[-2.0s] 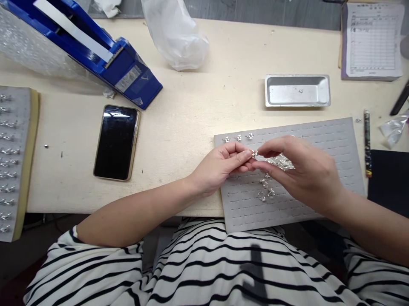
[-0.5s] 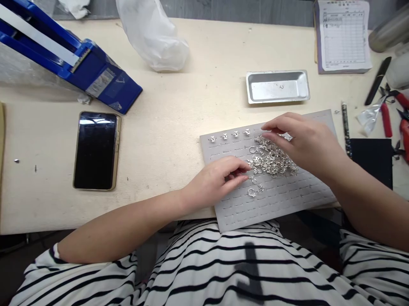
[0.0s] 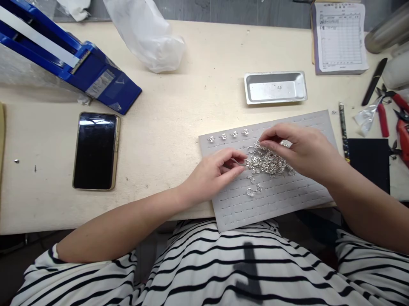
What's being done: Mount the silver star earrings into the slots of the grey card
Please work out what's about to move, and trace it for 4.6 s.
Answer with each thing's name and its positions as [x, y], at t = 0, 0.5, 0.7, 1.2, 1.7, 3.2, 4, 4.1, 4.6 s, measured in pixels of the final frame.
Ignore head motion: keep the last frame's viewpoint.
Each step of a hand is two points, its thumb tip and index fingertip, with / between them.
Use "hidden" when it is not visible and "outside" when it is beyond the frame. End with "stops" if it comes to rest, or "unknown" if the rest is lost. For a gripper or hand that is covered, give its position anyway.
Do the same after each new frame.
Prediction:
silver star earring: [256, 145] [261, 155] [265, 151] [262, 158] [264, 132] [257, 130] stops
silver star earring: hidden hidden hidden hidden hidden [250, 156] [252, 154] [261, 146] [267, 127]
left hand: [246, 168]/[249, 161] [266, 151]/[257, 155] [271, 154]/[263, 154] [261, 149]/[259, 160] [255, 151]/[257, 149] [244, 136]/[262, 137] [253, 148]/[254, 162] [254, 148]/[258, 157] [256, 156]/[257, 159]
right hand: [261, 145]/[259, 146] [264, 158]/[261, 154] [265, 154]/[264, 151] [267, 162]/[263, 156] [268, 136]/[263, 134] [256, 158]/[250, 155] [264, 161]/[246, 154] [271, 148]/[257, 142] [270, 129]/[264, 129]

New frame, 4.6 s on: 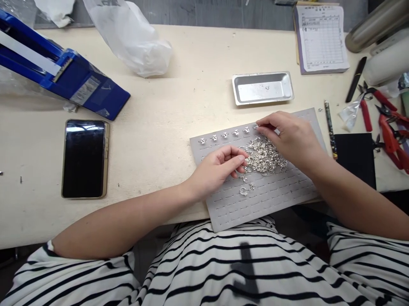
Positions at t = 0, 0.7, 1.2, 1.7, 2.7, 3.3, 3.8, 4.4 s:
silver star earring: hidden [265, 134] [254, 154] [257, 143] [267, 125] stops
right hand: [260, 129]/[254, 129] [268, 134]/[265, 136] [255, 154]/[257, 157] [265, 147]/[254, 143] [284, 126]/[275, 125] [288, 129]/[282, 131] [283, 123]/[283, 130] [286, 127]/[274, 127]

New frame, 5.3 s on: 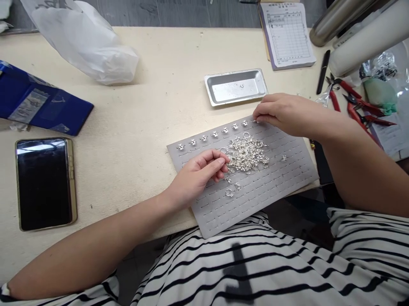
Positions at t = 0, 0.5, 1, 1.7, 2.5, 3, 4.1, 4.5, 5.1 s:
silver star earring: hidden hidden [246, 135] [266, 116] stops
silver star earring: hidden hidden hidden hidden [265, 139] [276, 130] [271, 113] stops
silver star earring: hidden hidden hidden hidden hidden hidden hidden [267, 140] [277, 134]
right hand: [257, 120]/[253, 125] [253, 117]/[253, 115] [251, 136]/[247, 140] [265, 113]/[261, 118] [266, 138]/[265, 140] [283, 128]/[277, 130] [272, 112]/[269, 112] [270, 140]/[268, 139] [280, 136]/[271, 136]

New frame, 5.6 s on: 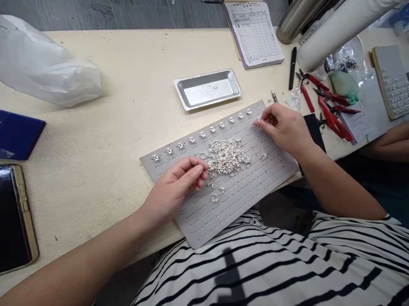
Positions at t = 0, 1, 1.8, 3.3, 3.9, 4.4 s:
silver star earring: [258, 120] [257, 106] stops
silver star earring: hidden hidden hidden hidden [167, 221] [158, 199]
pile of silver earrings: [226, 157] [226, 157] [220, 160] [255, 160] stops
left hand: [206, 165]/[208, 169] [205, 165]/[208, 170] [214, 178]/[207, 149] [182, 182]/[191, 187] [171, 200]/[175, 195] [154, 193]/[163, 191]
right hand: [254, 122]/[262, 122] [259, 107]/[257, 107] [226, 163]/[217, 142] [191, 217]/[179, 206] [184, 212]/[171, 206] [175, 188]/[167, 184]

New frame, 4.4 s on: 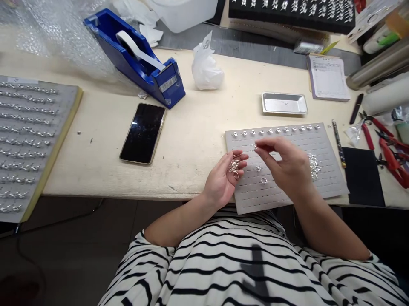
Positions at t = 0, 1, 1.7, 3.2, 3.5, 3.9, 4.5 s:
silver star earring: [255, 146] [237, 140] stops
left hand: [233, 152]/[241, 152] [228, 154]/[238, 151] [227, 151]/[242, 152] [222, 154]/[232, 150] [224, 156]/[234, 146] [227, 156]/[238, 147] [230, 156]/[238, 148]
right hand: [255, 150]/[252, 145] [242, 142]/[240, 142] [242, 143]/[241, 144] [250, 143]/[248, 142] [247, 142]/[245, 142] [249, 143]/[246, 141] [240, 163]/[234, 162]

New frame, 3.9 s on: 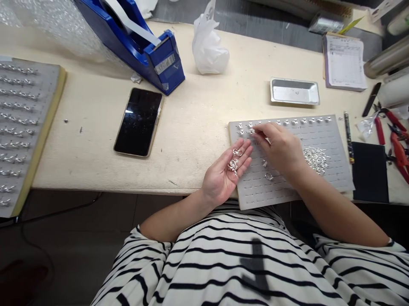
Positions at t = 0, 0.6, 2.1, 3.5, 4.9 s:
silver star earring: hidden [239, 154] [250, 139] [241, 139] [241, 139]
silver star earring: hidden hidden hidden [234, 158] [250, 138]
left hand: [231, 149]/[243, 140] [234, 149]/[244, 141] [229, 149]/[237, 146] [232, 150]/[240, 143] [216, 144]/[235, 142]
right hand: [255, 136]/[252, 133] [245, 158]/[239, 157] [253, 145]/[250, 141] [243, 157]/[235, 155] [254, 141]/[249, 139]

